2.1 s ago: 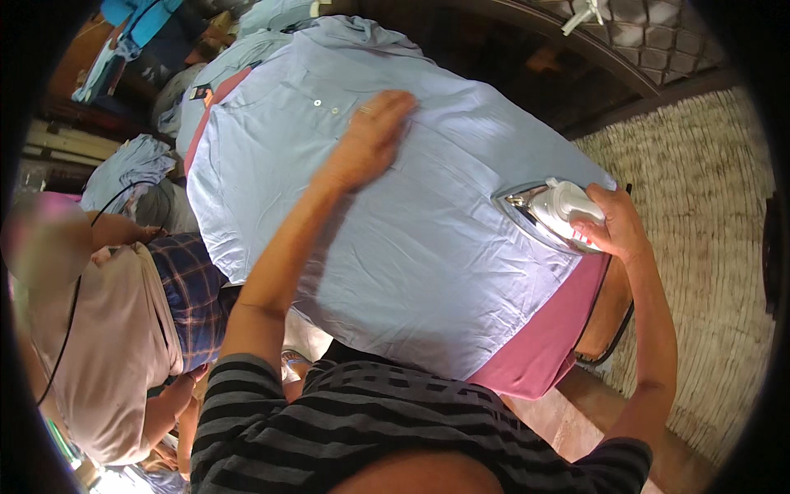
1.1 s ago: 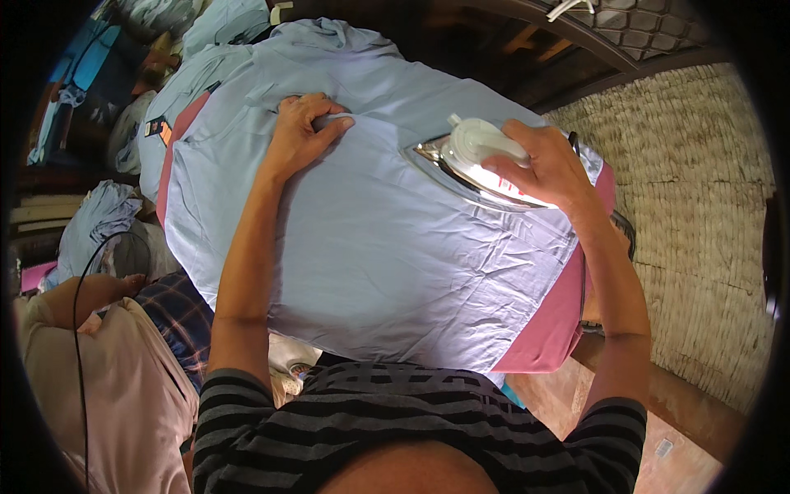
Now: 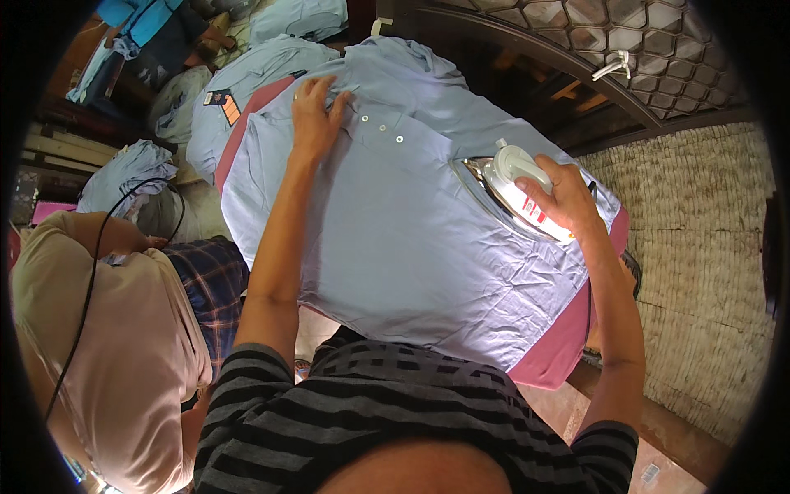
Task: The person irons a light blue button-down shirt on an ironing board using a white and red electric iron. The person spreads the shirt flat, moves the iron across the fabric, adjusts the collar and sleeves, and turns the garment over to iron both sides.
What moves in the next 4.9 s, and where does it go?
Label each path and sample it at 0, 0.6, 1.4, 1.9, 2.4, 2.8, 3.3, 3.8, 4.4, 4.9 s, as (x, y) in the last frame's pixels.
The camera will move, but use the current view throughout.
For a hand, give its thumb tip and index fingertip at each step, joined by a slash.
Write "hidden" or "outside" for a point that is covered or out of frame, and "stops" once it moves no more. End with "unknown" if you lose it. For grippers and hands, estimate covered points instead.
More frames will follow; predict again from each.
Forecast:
white and red electric iron: (518, 191) (504, 182) (486, 193) (527, 254) (534, 210) (584, 244) (550, 221) (560, 219) (554, 194) (541, 172)
light blue buttoned shirt: (407, 216) (408, 209) (427, 219) stops
left hand: (347, 90)/(338, 77) (343, 83)/(332, 90) (398, 104)/(402, 88) (444, 160)/(440, 127) (440, 161)/(437, 127) (467, 181)/(462, 144) (450, 172)/(445, 136) (437, 163)/(435, 129) (467, 169)/(459, 134) (465, 162)/(460, 127)
right hand: (515, 180)/(530, 173) (499, 176)/(518, 169) (477, 173)/(496, 171) (534, 223)/(537, 230) (564, 170)/(555, 184) (594, 223)/(593, 219) (550, 199)/(552, 194) (560, 203)/(558, 196) (563, 184)/(561, 171) (556, 167)/(558, 157)

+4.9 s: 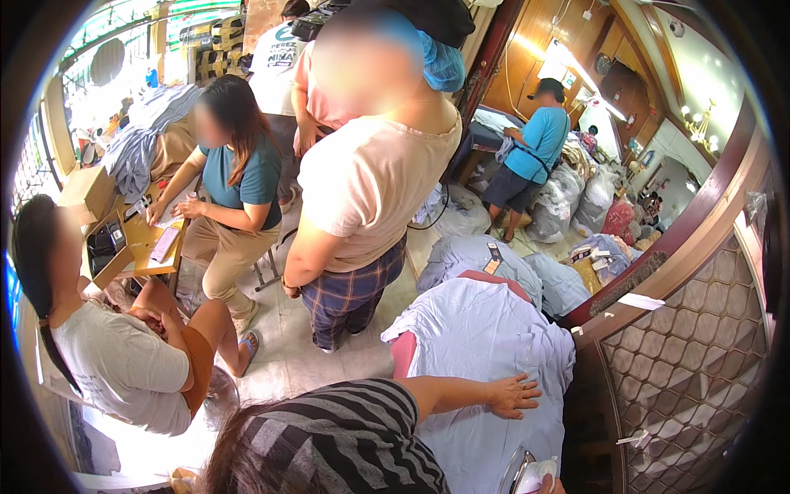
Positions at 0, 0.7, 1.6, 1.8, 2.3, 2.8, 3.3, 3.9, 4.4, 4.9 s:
white and red electric iron: (530, 475) (531, 475) (531, 470) (534, 471) (521, 491) (523, 481) (523, 481) outside outside outside
right hand: (542, 478)/(546, 479) (545, 477)/(548, 477) (544, 477)/(545, 481) (544, 481)/(544, 486) (544, 478)/(550, 477) (541, 468)/(540, 473) (552, 461)/(545, 473) outside outside outside

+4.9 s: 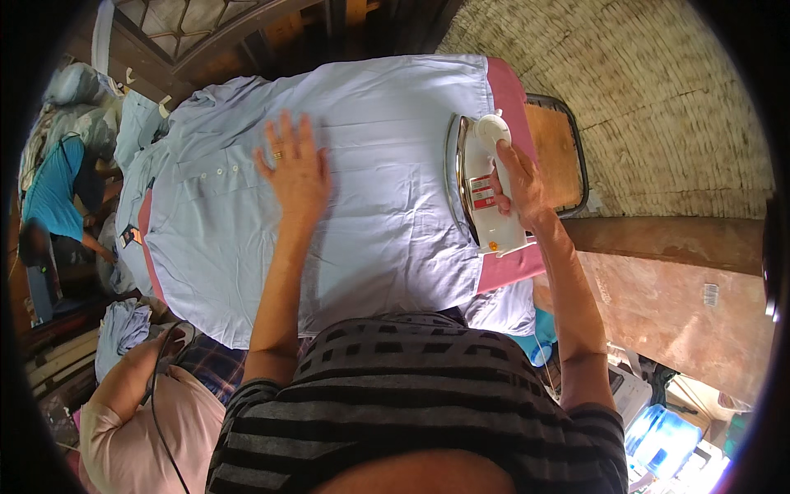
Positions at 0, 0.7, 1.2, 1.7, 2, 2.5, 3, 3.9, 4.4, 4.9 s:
white and red electric iron: (489, 184) (505, 226) (501, 200) (507, 191) (474, 125) (473, 107) (456, 115) (419, 154) (411, 151) (418, 153)
left hand: (328, 151)/(308, 118) (372, 162)/(358, 128) (375, 163)/(360, 127) (370, 161)/(352, 127) (349, 155)/(323, 128) unknown
right hand: (503, 141)/(489, 162) (527, 203)/(517, 217) (523, 172)/(512, 187) (519, 171)/(513, 176) (460, 109)/(463, 100) (471, 98)/(479, 93) (450, 110)/(457, 101) (397, 135)/(410, 133) (394, 139)/(401, 135) (409, 139)/(415, 134)

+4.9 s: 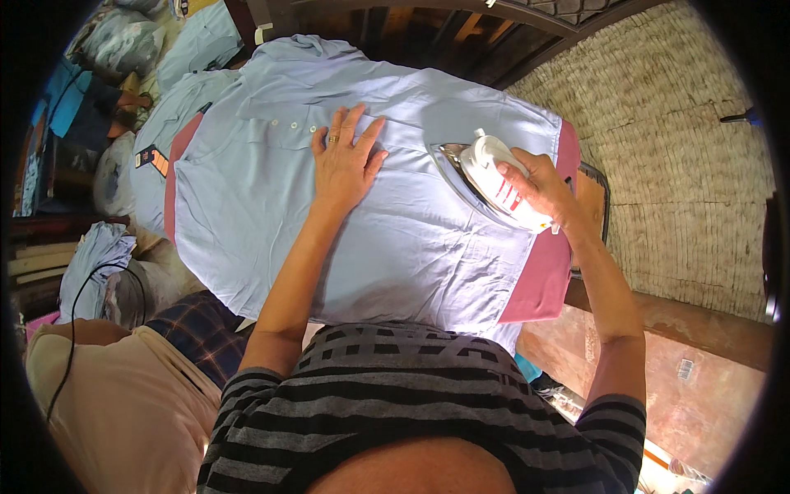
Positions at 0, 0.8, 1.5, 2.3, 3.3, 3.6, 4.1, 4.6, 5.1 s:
white and red electric iron: (496, 183) (530, 263) (533, 233) (559, 274) (491, 161) (477, 160) (449, 163) (562, 192) (599, 255)
left hand: (383, 152)/(379, 120) (446, 207)/(459, 171) (447, 208)/(460, 170) (450, 197)/(450, 159) (435, 243)/(413, 206) (456, 282)/(455, 251) (359, 230)/(351, 205) (401, 214)/(398, 185) (486, 200)/(492, 185)
right hand: (496, 168)/(496, 165) (536, 268)/(546, 249) (554, 233)/(547, 232) (567, 268)/(571, 261) (482, 145)/(494, 142) (468, 146)/(477, 142) (440, 152)/(450, 150) (563, 162)/(561, 166) (613, 227)/(609, 238)

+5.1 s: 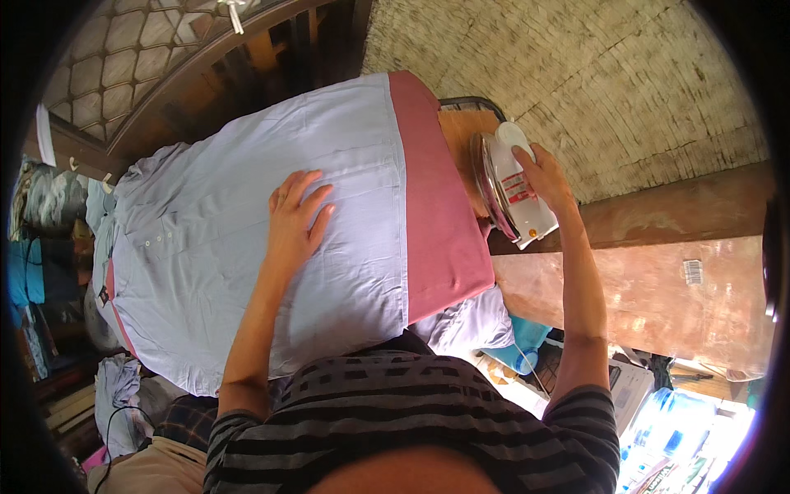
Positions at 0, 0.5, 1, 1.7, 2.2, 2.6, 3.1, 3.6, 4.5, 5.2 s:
white and red electric iron: (516, 186) (493, 167) (487, 162) stops
light blue buttoned shirt: (272, 228) (272, 228) (272, 228) (257, 244) (283, 255) (273, 249) (268, 237) (278, 242) (285, 242) (296, 244)
left hand: (329, 209)/(327, 190) (369, 150)/(388, 147) (391, 142)/(399, 139) (403, 150)/(408, 148) (447, 178)/(452, 174) (384, 185)/(385, 166) (127, 220)/(122, 210) (138, 210)/(137, 199) (135, 207)/(135, 209) (132, 222)/(125, 210)
right hand: (513, 147)/(520, 161) (503, 141)/(519, 129) (402, 278)/(422, 259) (413, 280)/(420, 275) (480, 297)/(486, 298) (478, 287)/(480, 278) (173, 169)/(166, 148) (214, 119)/(225, 116) (227, 133)/(239, 130) (408, 71)/(420, 68)

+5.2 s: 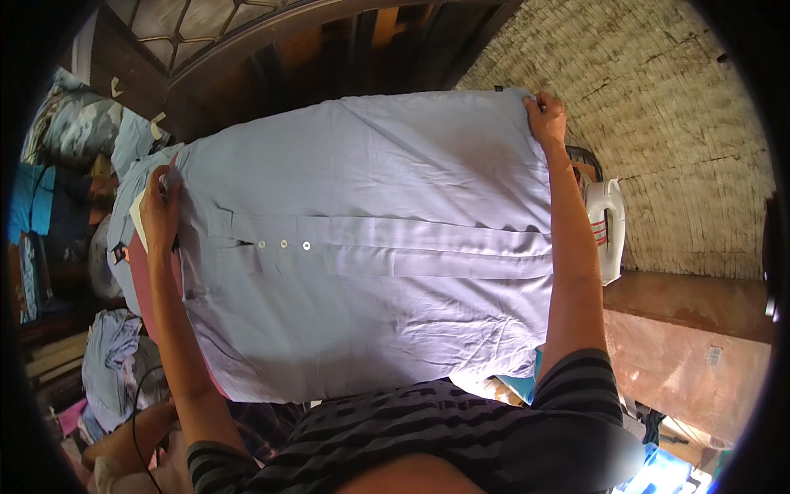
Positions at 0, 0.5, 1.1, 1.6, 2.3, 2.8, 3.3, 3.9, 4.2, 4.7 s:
light blue buttoned shirt: (364, 247) (361, 241) (354, 243) (341, 244) (365, 228) stops
left hand: (173, 184)/(166, 169) (176, 187)/(166, 179) (193, 307)/(181, 310) (182, 318)/(170, 315) outside unknown
right hand: (522, 99)/(531, 99) (543, 84)/(548, 79) (241, 163)/(229, 151) (170, 183)/(160, 176) unknown

